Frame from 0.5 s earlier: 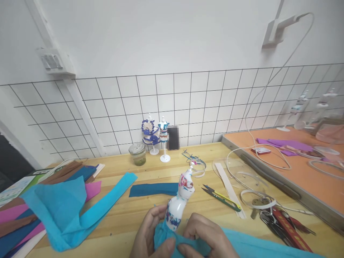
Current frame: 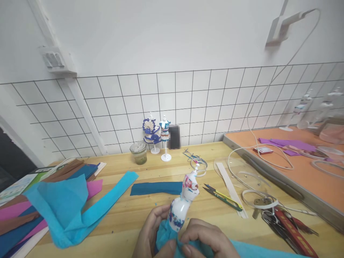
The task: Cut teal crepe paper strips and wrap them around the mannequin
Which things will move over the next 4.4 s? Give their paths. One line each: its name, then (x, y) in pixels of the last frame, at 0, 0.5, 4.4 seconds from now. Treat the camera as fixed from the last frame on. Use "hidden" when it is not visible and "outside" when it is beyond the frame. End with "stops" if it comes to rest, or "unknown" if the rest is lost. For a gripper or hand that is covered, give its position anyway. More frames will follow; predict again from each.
teal crepe paper strip with dark blue layer: (216, 242) (199, 243) (197, 248)

